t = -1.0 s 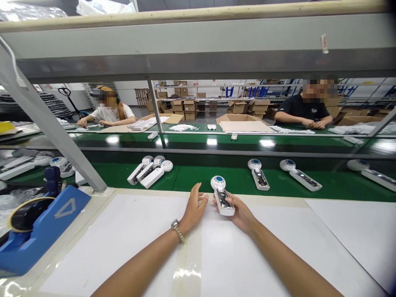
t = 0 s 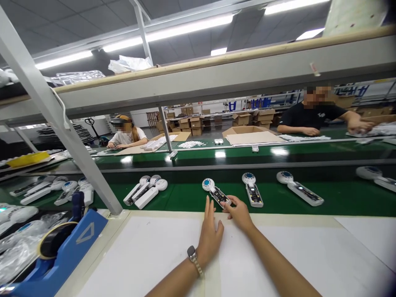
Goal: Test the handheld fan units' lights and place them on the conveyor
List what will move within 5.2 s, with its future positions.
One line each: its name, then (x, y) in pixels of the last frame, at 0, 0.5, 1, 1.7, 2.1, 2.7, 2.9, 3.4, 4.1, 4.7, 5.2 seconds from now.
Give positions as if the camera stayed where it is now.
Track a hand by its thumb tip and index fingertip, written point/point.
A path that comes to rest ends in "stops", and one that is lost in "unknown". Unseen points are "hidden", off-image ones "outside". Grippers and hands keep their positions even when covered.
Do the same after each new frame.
white handheld fan: (252, 190) (252, 190) (252, 190) (240, 185) (240, 220) (225, 217) stops
white handheld fan: (300, 189) (300, 189) (284, 183) (308, 198) (259, 215) (247, 219) stops
left hand: (220, 221)/(212, 199) (220, 222)/(215, 205) (223, 218)/(219, 202) (230, 187)/(226, 189) (229, 213)/(223, 208) (227, 226)/(224, 213) (227, 225)/(224, 213) (229, 225)/(225, 213) (229, 226)/(225, 213) (230, 229)/(225, 213) (231, 230)/(226, 212)
right hand: (223, 201)/(226, 197) (282, 195)/(278, 191) (275, 195)/(281, 195) (267, 206)/(267, 198) (248, 210)/(246, 202) (249, 224)/(245, 213) (249, 224)/(244, 211) (249, 225)/(244, 210) (248, 226)/(245, 209) (249, 229)/(243, 209) (248, 229)/(243, 209)

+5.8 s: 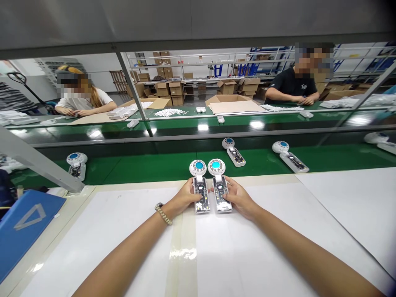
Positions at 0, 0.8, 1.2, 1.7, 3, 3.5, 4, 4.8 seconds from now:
white handheld fan: (200, 188) (200, 187) (188, 191) (170, 149) (54, 134) stops
white handheld fan: (220, 186) (222, 188) (236, 179) (134, 162) stops
white handheld fan: (233, 152) (233, 152) (233, 152) (233, 152) (200, 177) (204, 178) stops
white handheld fan: (290, 157) (290, 157) (290, 157) (259, 155) (224, 174) stops
left hand: (205, 196)/(203, 181) (204, 187)/(203, 180) (187, 165)/(196, 178) (180, 153)/(174, 150) (204, 180)/(201, 173) (208, 187)/(207, 174) stops
right hand: (222, 195)/(220, 176) (223, 193)/(220, 181) (235, 158)/(228, 164) (251, 158)/(257, 159) (224, 182)/(219, 172) stops

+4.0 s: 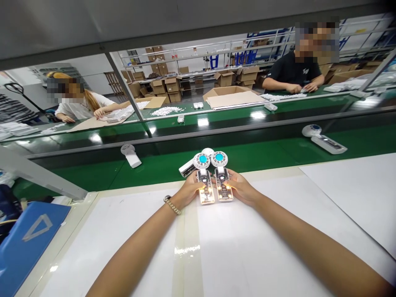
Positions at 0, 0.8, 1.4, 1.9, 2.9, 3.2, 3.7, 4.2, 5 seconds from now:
white handheld fan: (205, 179) (206, 179) (208, 177) (207, 177) (206, 178) (196, 189) (170, 158) (143, 163) (143, 163)
white handheld fan: (223, 177) (222, 177) (222, 176) (221, 176) (221, 177) (231, 187) (200, 157) (195, 158) (141, 170)
white handheld fan: (324, 140) (324, 140) (324, 140) (324, 140) (324, 140) (324, 140) (254, 140) (235, 148) (198, 190)
left hand: (208, 185)/(209, 172) (209, 184)/(208, 173) (209, 186)/(207, 172) (209, 187)/(207, 172) (207, 178)/(207, 171) (191, 162)/(205, 178) (172, 165)/(160, 158) (190, 173)/(191, 162) (195, 179)/(203, 166)
right hand: (223, 182)/(219, 170) (222, 183)/(219, 170) (223, 184)/(219, 170) (223, 186)/(219, 170) (223, 184)/(219, 171) (232, 159)/(220, 177) (236, 144)/(238, 139) (228, 155)/(232, 155) (210, 188)/(202, 179)

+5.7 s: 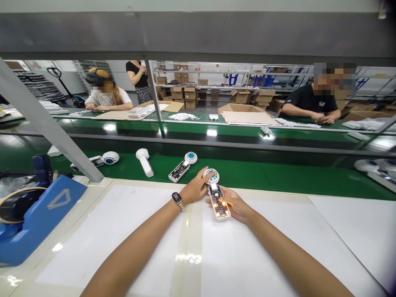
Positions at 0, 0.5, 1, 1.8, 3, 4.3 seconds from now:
white handheld fan: (217, 195) (219, 195) (221, 194) (224, 194) (230, 169) (181, 152)
white handheld fan: (376, 174) (376, 174) (376, 174) (376, 174) (376, 174) (285, 162)
right hand: (218, 199)/(213, 187) (218, 200)/(213, 187) (220, 202)/(213, 187) (219, 201)/(214, 187) (232, 175)/(236, 170) (268, 160)/(269, 165)

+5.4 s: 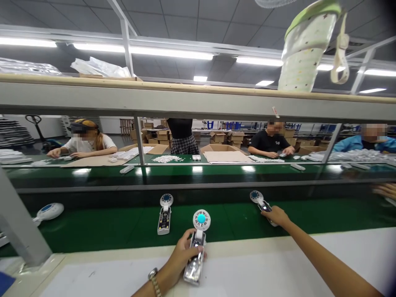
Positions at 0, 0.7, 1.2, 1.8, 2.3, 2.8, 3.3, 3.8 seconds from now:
white handheld fan: (264, 208) (219, 244) (223, 240) (224, 236) (221, 235) (222, 237) (227, 237) (230, 237)
left hand: (204, 246)/(199, 232) (199, 247)/(196, 234) (201, 252)/(197, 234) (201, 253)/(198, 234) (203, 252)/(200, 234) (203, 254)/(199, 235) (202, 256)/(198, 235) (202, 257)/(199, 235)
right hand: (261, 210)/(268, 213) (216, 246)/(212, 231) (217, 246)/(213, 231) (216, 246)/(213, 230) (215, 247)/(213, 229) (216, 246)/(212, 230) (217, 250)/(212, 230) (217, 252)/(211, 228)

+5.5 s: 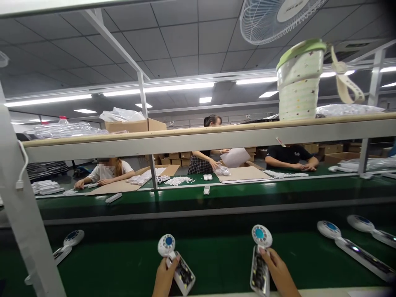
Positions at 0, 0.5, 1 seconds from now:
white handheld fan: (176, 265) (161, 262) (145, 259)
white handheld fan: (260, 259) (239, 232) (239, 232)

